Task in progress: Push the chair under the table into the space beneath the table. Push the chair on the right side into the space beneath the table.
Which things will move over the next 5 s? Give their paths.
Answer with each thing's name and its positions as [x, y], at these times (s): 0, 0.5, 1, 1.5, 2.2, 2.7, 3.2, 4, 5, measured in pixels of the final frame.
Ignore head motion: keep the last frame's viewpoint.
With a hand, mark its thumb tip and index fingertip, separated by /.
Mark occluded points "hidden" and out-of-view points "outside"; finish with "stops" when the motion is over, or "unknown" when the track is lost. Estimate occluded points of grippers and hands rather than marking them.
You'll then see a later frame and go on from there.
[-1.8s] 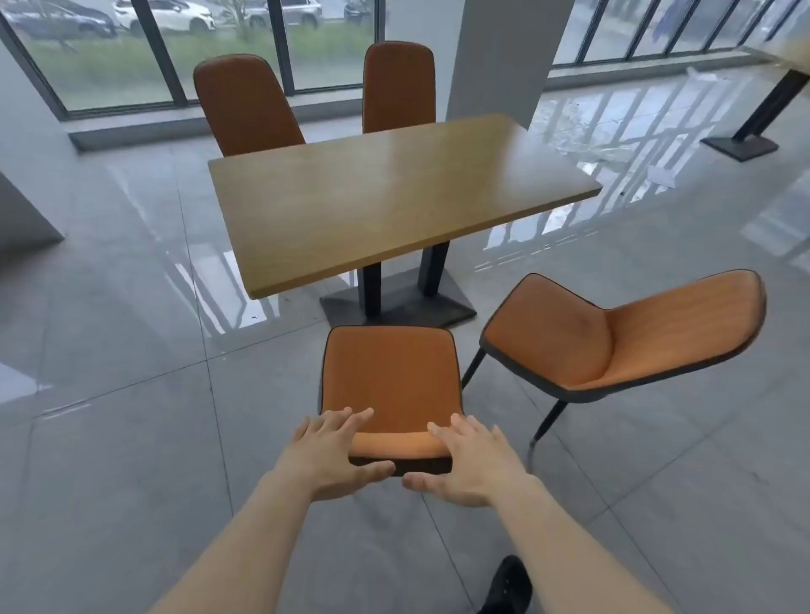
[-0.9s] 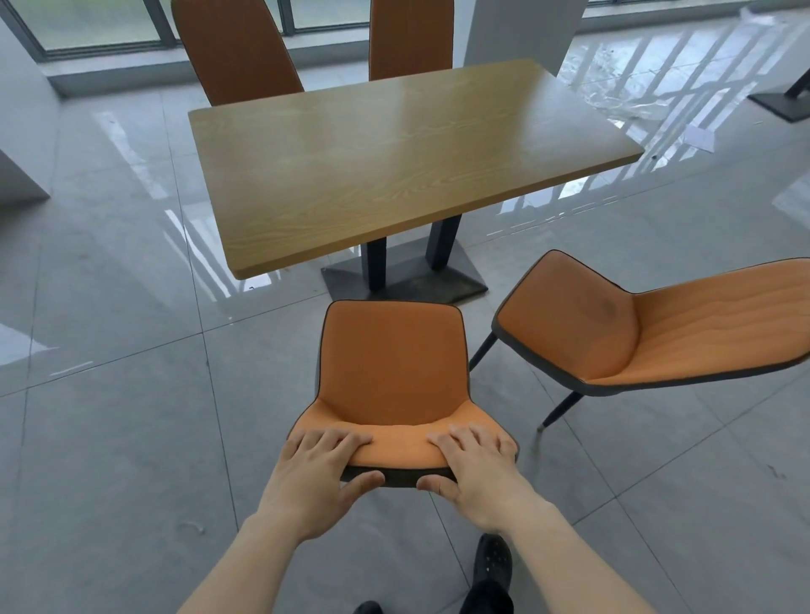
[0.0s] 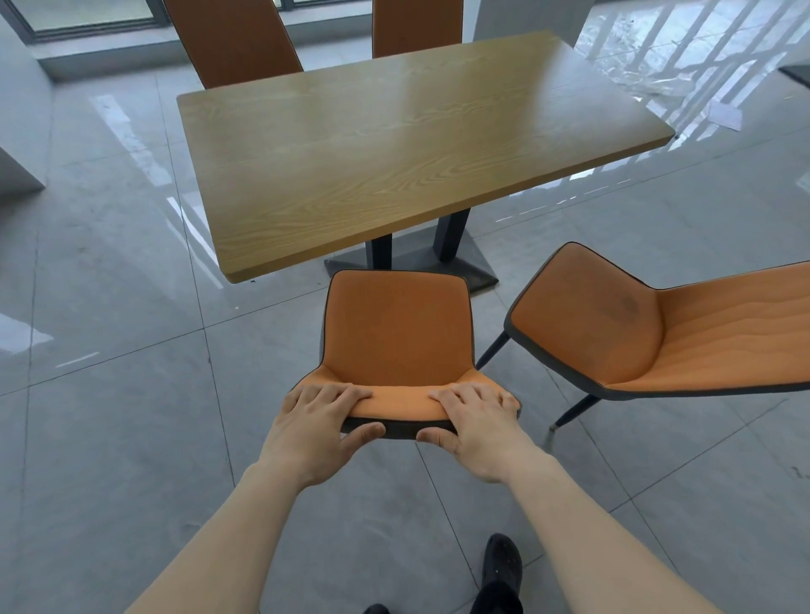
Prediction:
orange padded chair: [399, 348] [397, 328] [395, 316] [394, 313] [399, 327] stops
orange padded chair with stained seat: [639, 332] [639, 332] [639, 332] [639, 332] [639, 332] [639, 332] [639, 332] [648, 324] [636, 287]
left hand: [381, 420]/[369, 390] [393, 386]/[382, 364] [395, 363]/[383, 347] [395, 362]/[385, 346] [592, 390]/[555, 322] outside outside outside outside/[781, 280]
right hand: [420, 424]/[432, 389] [431, 390]/[439, 359] [433, 366]/[439, 339] [433, 363]/[450, 327] [660, 414]/[668, 357] outside outside outside outside/[800, 259]

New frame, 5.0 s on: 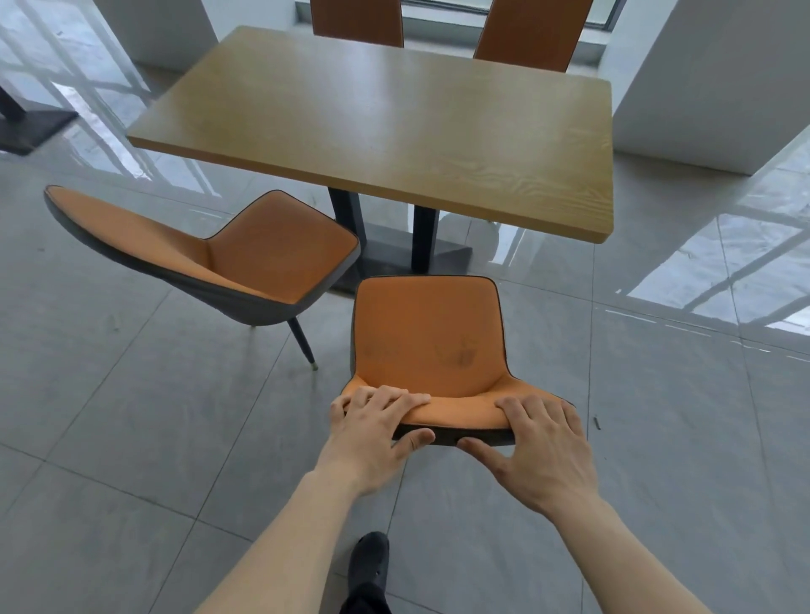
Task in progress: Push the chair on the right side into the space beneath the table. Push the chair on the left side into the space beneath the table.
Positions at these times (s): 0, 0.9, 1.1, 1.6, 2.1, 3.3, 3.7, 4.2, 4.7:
orange padded chair with stained seat: [433, 357] [427, 292] [435, 284] [450, 287] stops
left hand: [428, 425]/[422, 392] [413, 321]/[414, 303] [412, 317]/[415, 300] [426, 306]/[418, 281] [707, 255]/[671, 217] outside outside outside outside
right hand: [465, 438]/[498, 404] [443, 328]/[480, 321] [444, 325]/[484, 314] [452, 328]/[490, 297] [725, 277]/[746, 255] outside outside outside outside

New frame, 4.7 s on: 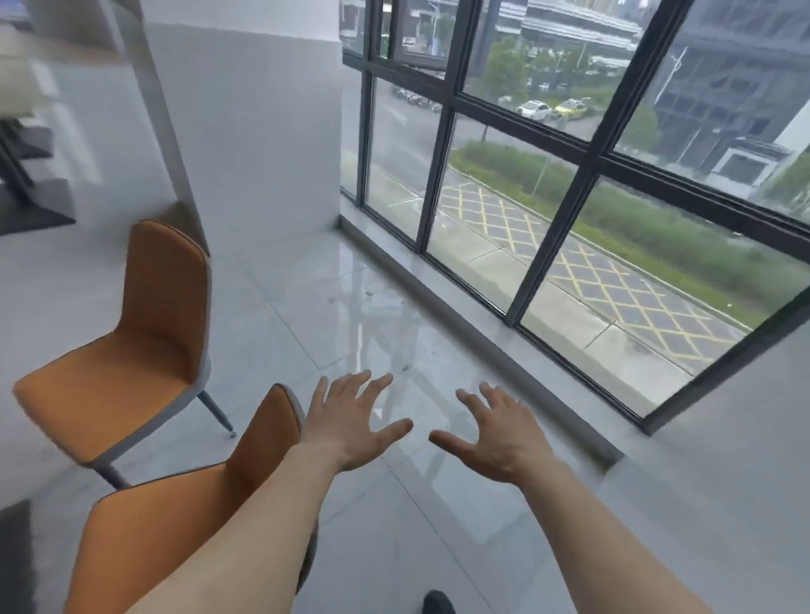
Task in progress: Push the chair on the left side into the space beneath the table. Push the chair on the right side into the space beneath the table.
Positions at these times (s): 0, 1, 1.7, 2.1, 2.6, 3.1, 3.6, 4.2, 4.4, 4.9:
orange padded chair: [190, 513] [190, 513] [221, 515] [183, 539] [91, 594] outside outside outside stops
left hand: [407, 417]/[388, 370] [222, 392]/[163, 421] [305, 434]/[273, 478] [267, 451]/[236, 494] [173, 499]/[136, 551] [93, 536]/[56, 594] [69, 544]/[32, 604] [119, 401]/[44, 444] [159, 309]/[95, 332] [214, 200]/[170, 206]
right hand: [432, 430]/[460, 386] [234, 384]/[195, 367] [305, 427]/[270, 436] [270, 444]/[239, 453] [181, 487]/[155, 494] [105, 521]/[82, 525] [85, 533]/[58, 535] [129, 395]/[77, 387] [170, 297]/[129, 288] [222, 192]/[195, 184]

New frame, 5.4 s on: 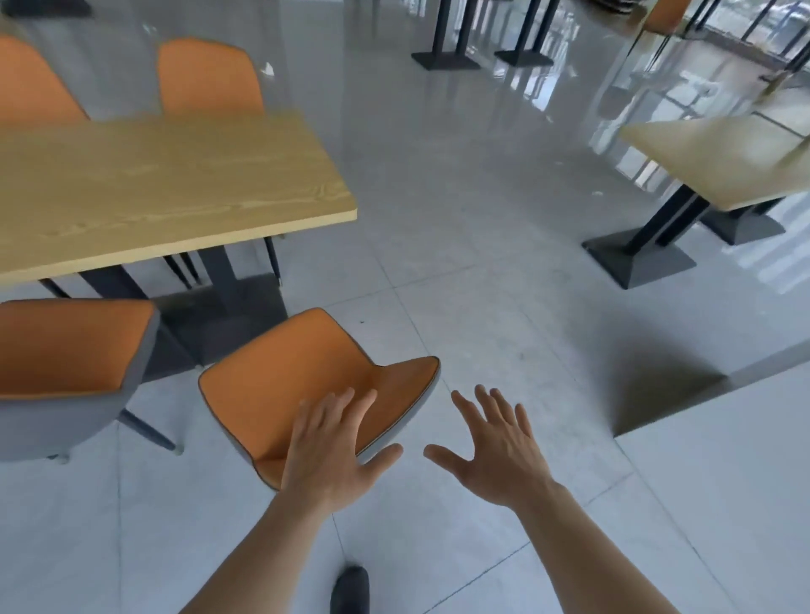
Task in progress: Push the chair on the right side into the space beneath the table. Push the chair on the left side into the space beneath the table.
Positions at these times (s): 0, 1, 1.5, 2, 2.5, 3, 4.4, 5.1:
orange padded chair: [70, 373] [70, 373] [70, 373] [70, 373] [70, 373] [70, 373] [70, 373] outside
orange padded chair: [310, 392] [315, 398] [294, 367] [271, 331] [270, 331] [264, 339] [276, 341] [276, 341]
left hand: [396, 444]/[371, 388] [374, 437]/[345, 427] [323, 392]/[303, 384] [270, 340]/[256, 333] [271, 338]/[261, 335] [242, 361]/[235, 346] [83, 349]/[74, 327] outside
right hand: [425, 446]/[453, 386] [396, 419]/[385, 387] [346, 380]/[352, 355] [293, 331]/[311, 316] [293, 326]/[313, 311] [268, 351]/[296, 331] [124, 337]/[167, 319] outside

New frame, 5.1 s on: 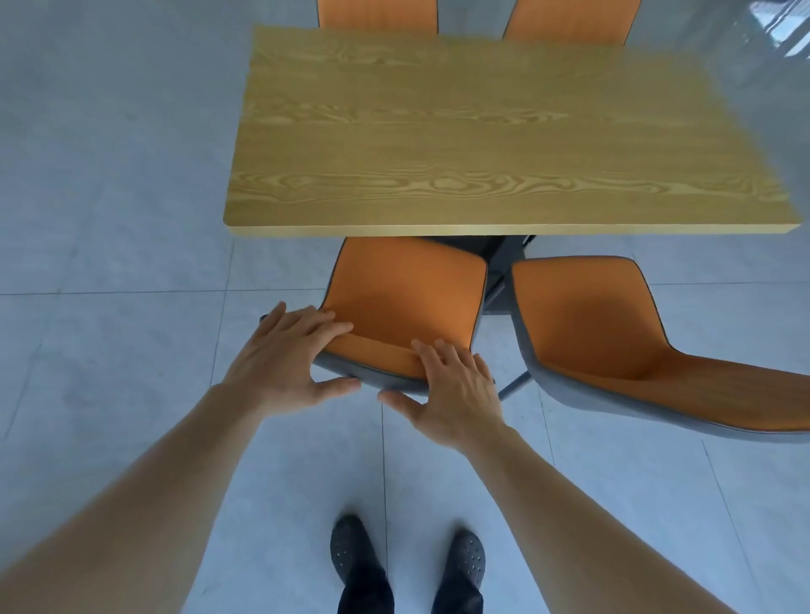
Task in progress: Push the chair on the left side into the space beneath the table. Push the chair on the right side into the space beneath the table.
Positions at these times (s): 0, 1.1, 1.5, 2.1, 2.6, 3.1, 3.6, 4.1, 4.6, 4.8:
orange padded chair: [395, 314] [407, 332] [409, 337] [408, 336] [410, 335] [410, 335] [418, 314] stops
left hand: [359, 379]/[351, 321] [438, 428]/[403, 392] [448, 434]/[415, 399] [443, 441]/[412, 403] [453, 439]/[419, 402] [453, 442]/[416, 404] [399, 445]/[362, 375] [102, 432]/[97, 358] outside outside
right hand: [379, 391]/[414, 340] [468, 429]/[467, 383] [472, 435]/[476, 390] [465, 440]/[476, 393] [481, 439]/[480, 390] [473, 440]/[480, 389] [411, 438]/[436, 366] [119, 424]/[194, 335] outside/[36, 244] outside/[5, 164]

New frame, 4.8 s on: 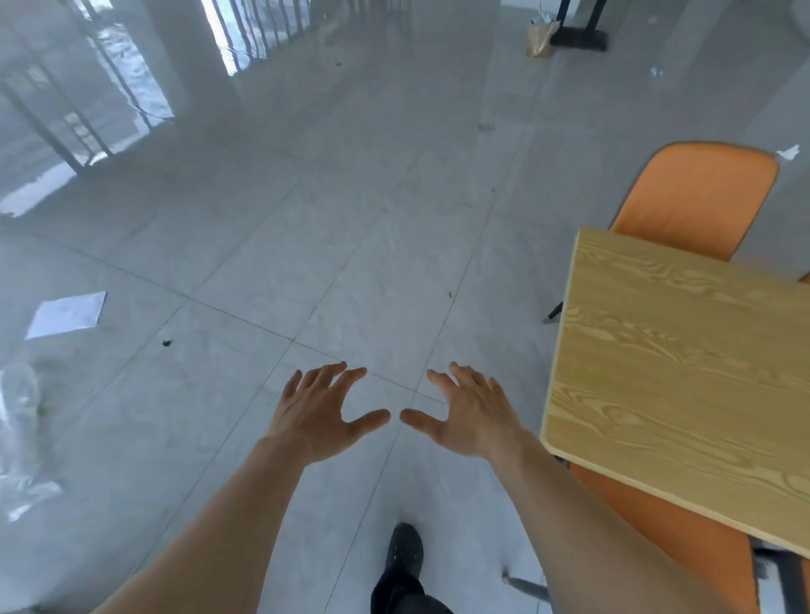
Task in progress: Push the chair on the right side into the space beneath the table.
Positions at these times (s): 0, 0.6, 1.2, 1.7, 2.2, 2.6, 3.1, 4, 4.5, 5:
orange padded chair with stained seat: [696, 200] [696, 200] [696, 200] [696, 200] [696, 200] [696, 200] [696, 200] [716, 202] stops
left hand: [386, 410]/[362, 363] [394, 178]/[389, 167] [488, 80]/[488, 77] [596, 44]/[601, 47] [704, 31]/[720, 47] [768, 75]/[802, 92] [769, 111]/[795, 138] [741, 137]/[737, 170] [751, 135]/[743, 170] [751, 140]/[747, 171]
right hand: [403, 410]/[432, 367] [413, 182]/[442, 178] [496, 86]/[522, 96] [605, 51]/[630, 69] [704, 44]/[730, 69] [769, 78]/[786, 114] [751, 118]/[738, 151] [724, 137]/[686, 166] [734, 135]/[691, 167] [740, 132]/[695, 169]

